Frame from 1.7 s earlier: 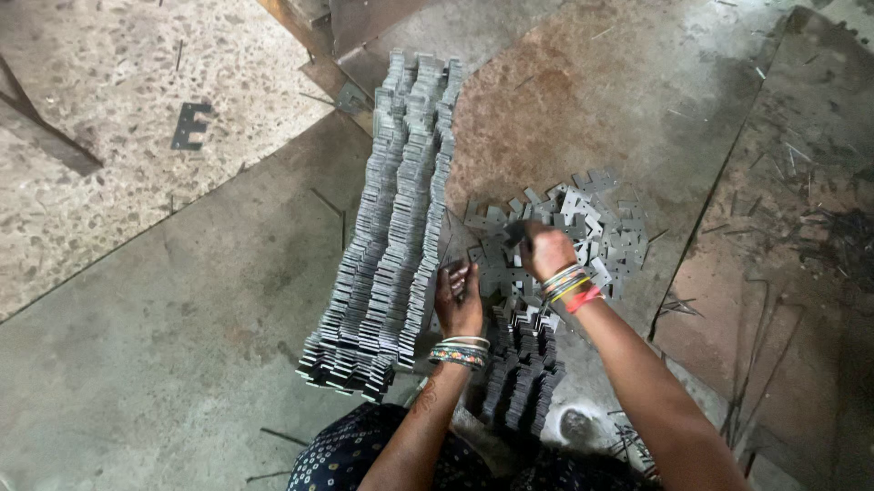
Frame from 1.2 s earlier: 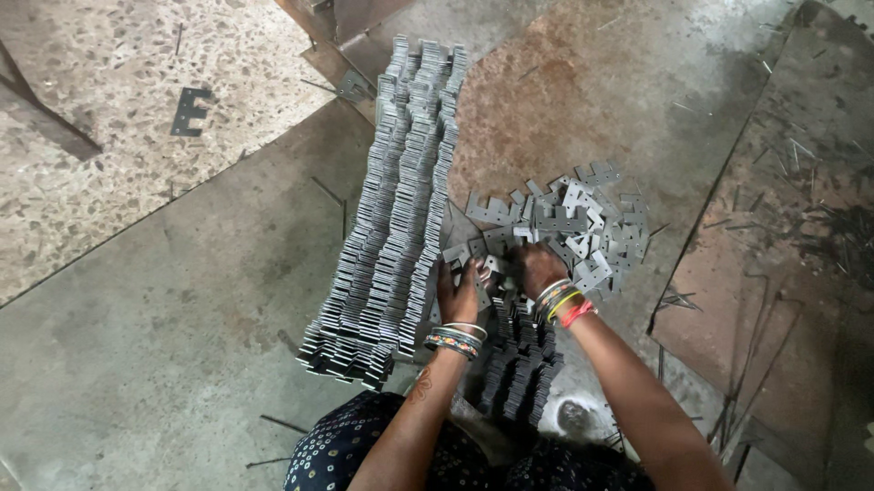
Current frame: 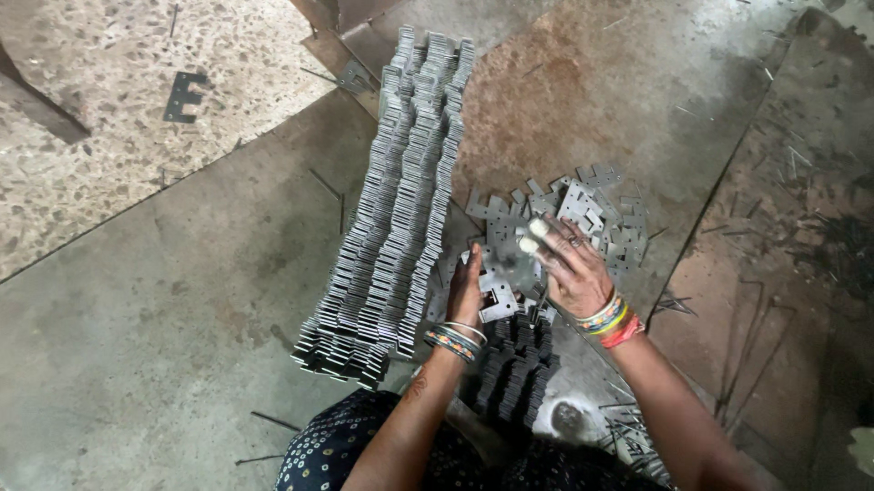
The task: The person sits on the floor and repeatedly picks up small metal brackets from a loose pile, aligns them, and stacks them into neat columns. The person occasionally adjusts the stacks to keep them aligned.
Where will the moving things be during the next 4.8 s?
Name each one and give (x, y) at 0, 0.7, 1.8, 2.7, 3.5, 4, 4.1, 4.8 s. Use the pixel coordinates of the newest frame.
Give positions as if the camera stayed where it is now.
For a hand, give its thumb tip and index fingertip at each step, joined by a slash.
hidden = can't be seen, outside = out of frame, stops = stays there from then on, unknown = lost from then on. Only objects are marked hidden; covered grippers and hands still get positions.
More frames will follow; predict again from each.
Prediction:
bunch of E-shaped metal plates: (492, 292) (477, 282) (481, 276) (480, 271) (482, 275) (478, 281) (480, 281) (498, 284)
E-shaped metal plate: hidden hidden hidden hidden hidden (528, 254) (505, 262) hidden
left hand: (474, 252)/(481, 249) (481, 258)/(479, 257) (458, 250)/(452, 253) (473, 256)/(465, 254) (479, 259)/(475, 250) (472, 252)/(476, 258) (471, 246)/(456, 240) (478, 255)/(495, 249)
right hand: (555, 255)/(537, 239) (544, 253)/(546, 234) (541, 249)/(535, 228) (561, 244)/(558, 231) (511, 280)/(504, 269) (544, 243)/(544, 234) (545, 248)/(538, 240) (512, 273)/(523, 268)

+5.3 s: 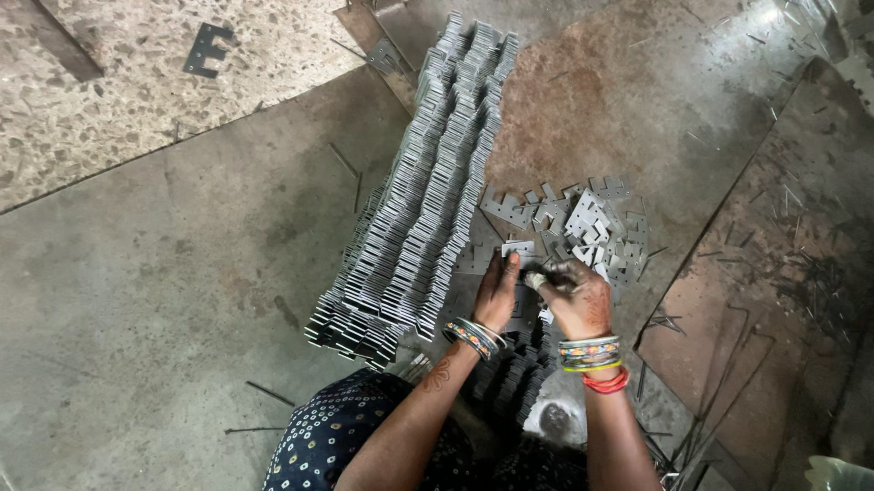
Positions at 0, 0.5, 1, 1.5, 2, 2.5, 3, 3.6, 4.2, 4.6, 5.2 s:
bunch of E-shaped metal plates: (520, 284) (511, 286) (544, 310) (531, 297) (497, 273) (486, 266) (483, 267) (550, 291) (518, 284) (507, 286) (526, 288)
left hand: (514, 255)/(505, 246) (505, 248)/(507, 244) (560, 305)/(558, 294) (544, 286)/(546, 282) (521, 263)/(490, 254) (511, 273)/(507, 269) (514, 271)/(500, 258) (558, 320)/(543, 275) (541, 291)/(518, 248) (483, 248)/(498, 244) (540, 280)/(498, 260)
right hand: (536, 278)/(547, 273) (576, 286)/(588, 274) (520, 297)/(519, 271) (486, 259)/(481, 238) (573, 269)/(564, 257) (494, 223)/(504, 191) (548, 246)/(540, 233) (479, 272)/(486, 250) (515, 240)/(513, 226) (555, 288)/(546, 279) (481, 310)/(473, 298)

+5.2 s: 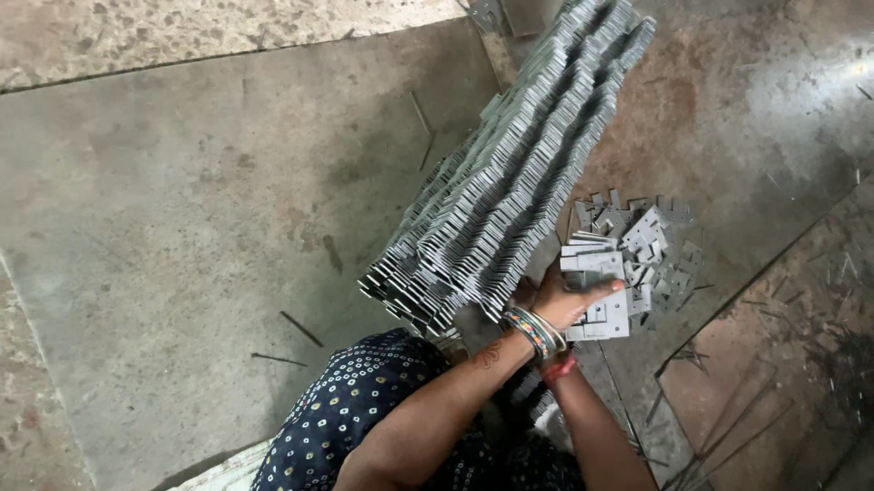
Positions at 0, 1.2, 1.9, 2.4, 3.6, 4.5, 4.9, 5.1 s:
bunch of E-shaped metal plates: (595, 289) (598, 306) (594, 302) (585, 305) (570, 295) stops
E-shaped metal plate: hidden hidden (624, 303) (643, 304) hidden hidden hidden hidden
left hand: (618, 285)/(570, 253) (594, 264)/(613, 278) (589, 262)/(611, 285) (607, 284)/(604, 286) (587, 292)/(589, 282) (574, 257)/(581, 266) stops
right hand: (528, 298)/(523, 283) (660, 327)/(660, 305) (639, 327)/(639, 297) (654, 322)/(658, 310) (614, 301)/(603, 276) (586, 291)/(576, 265) (591, 297)/(589, 266) (584, 296)/(589, 265)

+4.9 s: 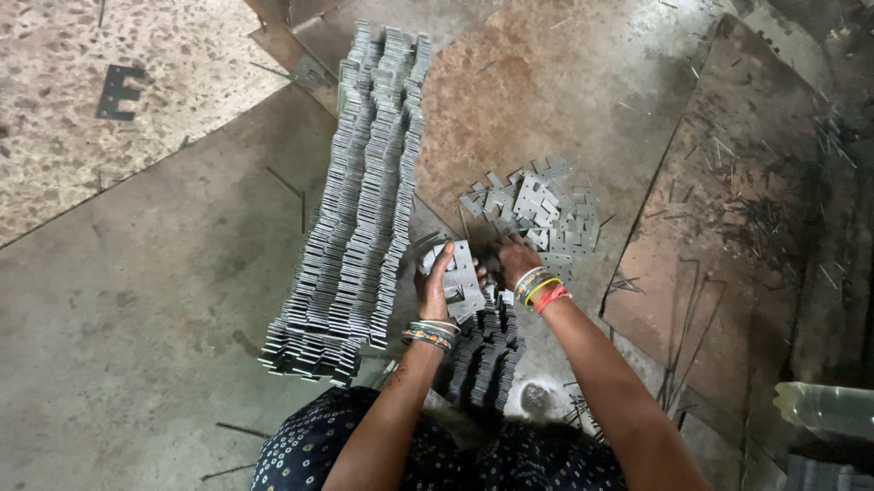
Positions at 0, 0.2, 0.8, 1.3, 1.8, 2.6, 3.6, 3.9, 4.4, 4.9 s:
bunch of E-shaped metal plates: (456, 280) (457, 281) (455, 277) (465, 283) (479, 295) (471, 289) (478, 293) (483, 293) (474, 284) (472, 279)
E-shaped metal plate: hidden hidden hidden hidden hidden hidden (542, 272) (541, 265) (528, 253) hidden
left hand: (447, 250)/(459, 254) (446, 250)/(462, 254) (424, 245)/(455, 250) (468, 257)/(465, 253) (489, 276)/(490, 270) (481, 274)/(472, 262) (484, 269)/(483, 265) (487, 281)/(485, 272) (467, 273)/(479, 270) (460, 264)/(481, 265)
right hand: (501, 272)/(488, 246) (496, 273)/(489, 245) (526, 240)/(530, 218) (564, 284)/(562, 268) (567, 264)/(578, 230) (564, 291)/(569, 274) (568, 292)/(568, 269) (536, 282)/(552, 250) (544, 277)/(546, 263) (555, 285)/(553, 258)

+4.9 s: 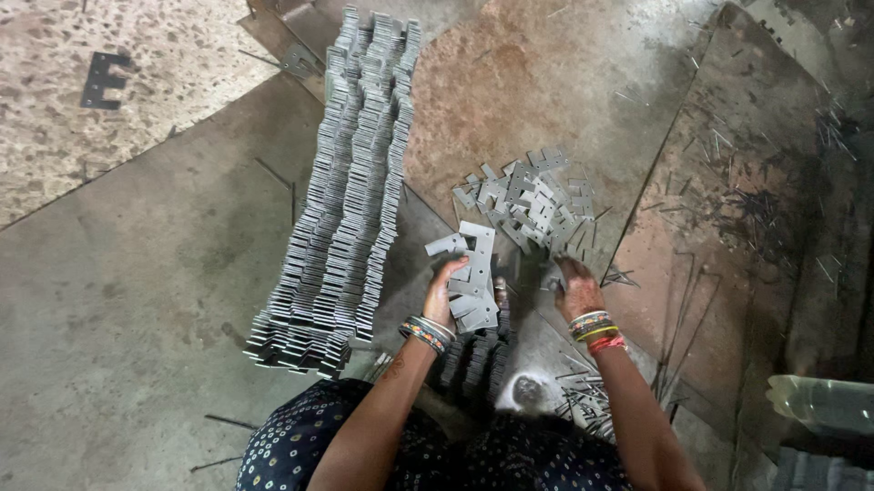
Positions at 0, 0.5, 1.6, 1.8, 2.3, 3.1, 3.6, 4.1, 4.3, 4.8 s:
bunch of E-shaped metal plates: (471, 277) (473, 278) (470, 281) (468, 281) (467, 278) (556, 330) (561, 325) (561, 320) (557, 313) (563, 312)
left hand: (459, 261)/(480, 263) (463, 260)/(485, 268) (460, 261)/(486, 268) (460, 261)/(486, 267) (467, 266)/(469, 258) (538, 351)/(555, 296) (557, 336)/(552, 305) (566, 275)/(550, 302) (540, 259)/(549, 281) (537, 282)/(526, 271)
right hand: (556, 284)/(555, 256) (548, 297)/(554, 275) (526, 280)/(516, 246) (515, 274)/(505, 253) (524, 285)/(515, 260) (560, 352)/(613, 314) (562, 340)/(583, 312) (560, 335)/(600, 300) stops

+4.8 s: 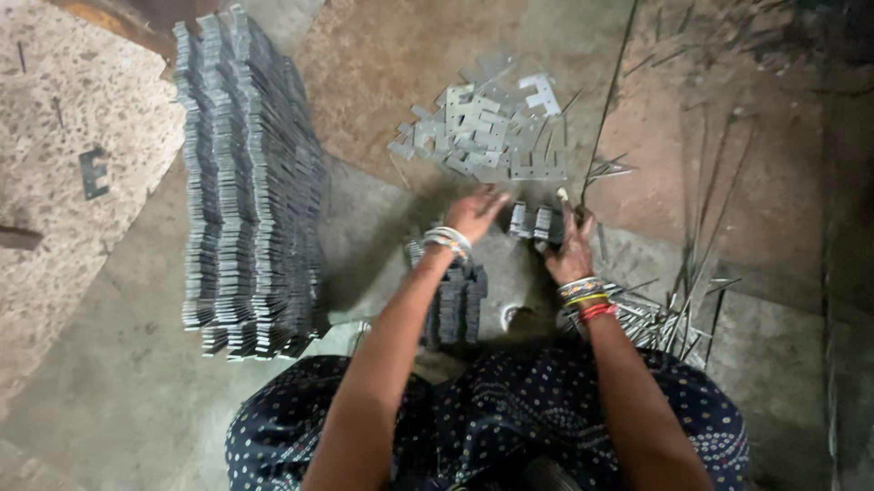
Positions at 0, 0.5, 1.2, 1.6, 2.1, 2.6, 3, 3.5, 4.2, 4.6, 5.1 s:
bunch of E-shaped metal plates: (535, 224) (534, 230) (493, 219) (447, 239) (446, 244) (444, 241) (442, 242) (434, 234) (400, 233) hidden hidden
short row of stacked metal plates: (453, 295) (448, 292) (449, 302) (449, 302) (444, 302) (446, 299) (447, 300) (438, 292) (416, 284) (425, 274) (425, 274)
left hand: (500, 203)/(497, 195) (450, 217)/(434, 211) (471, 314)/(443, 248) (463, 336)/(434, 258) (444, 343)/(471, 297) (451, 348)/(472, 301) (442, 326)/(478, 298) (452, 349)/(464, 294) (439, 333)/(439, 278) (423, 211)/(413, 192) (414, 206)/(407, 196)
right hand: (543, 249)/(564, 194) (536, 254)/(550, 207) (499, 244)/(509, 199) (454, 264)/(456, 227) (453, 264)/(457, 229) (451, 261)/(458, 224) (451, 262)/(457, 226) (440, 252)/(449, 221) (411, 253)/(410, 218) (444, 178)/(445, 141) (416, 145)/(410, 111)

